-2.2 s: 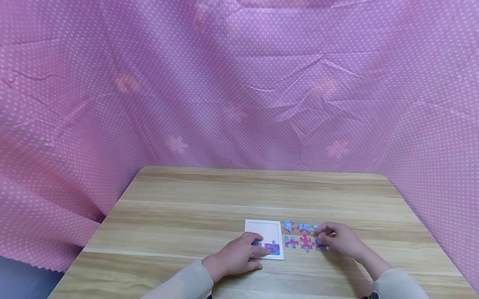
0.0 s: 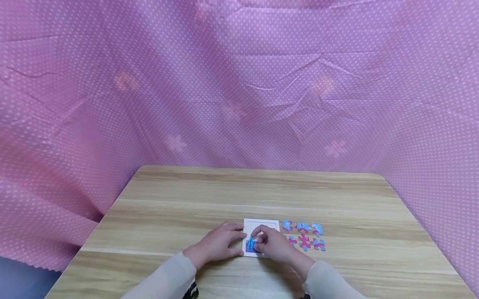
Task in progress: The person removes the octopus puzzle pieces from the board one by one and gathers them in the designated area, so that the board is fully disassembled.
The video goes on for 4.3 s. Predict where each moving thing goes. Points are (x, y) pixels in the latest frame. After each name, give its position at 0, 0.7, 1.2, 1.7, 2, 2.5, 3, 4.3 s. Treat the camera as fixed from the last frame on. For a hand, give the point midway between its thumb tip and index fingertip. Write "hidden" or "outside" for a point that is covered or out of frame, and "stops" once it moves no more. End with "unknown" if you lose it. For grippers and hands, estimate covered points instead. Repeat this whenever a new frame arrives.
blue corner puzzle piece: (251, 245) (253, 243) (274, 243) (283, 249) (286, 249) (286, 248) (289, 258) (289, 258)
right hand: (249, 241) (254, 237) (272, 238) (282, 243) (284, 243) (284, 239) (266, 234) (260, 247)

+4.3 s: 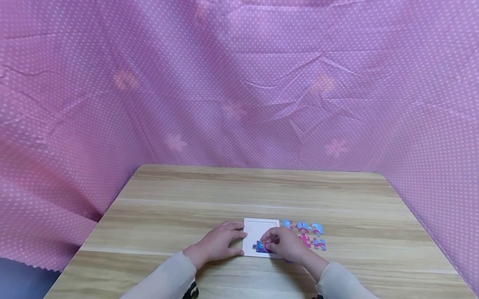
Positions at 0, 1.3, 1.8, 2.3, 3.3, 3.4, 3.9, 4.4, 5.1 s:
blue and magenta edge puzzle piece: (262, 247) (304, 253) (305, 258) stops
right hand: (260, 245) (301, 248) (304, 253) (305, 252) (268, 239) stops

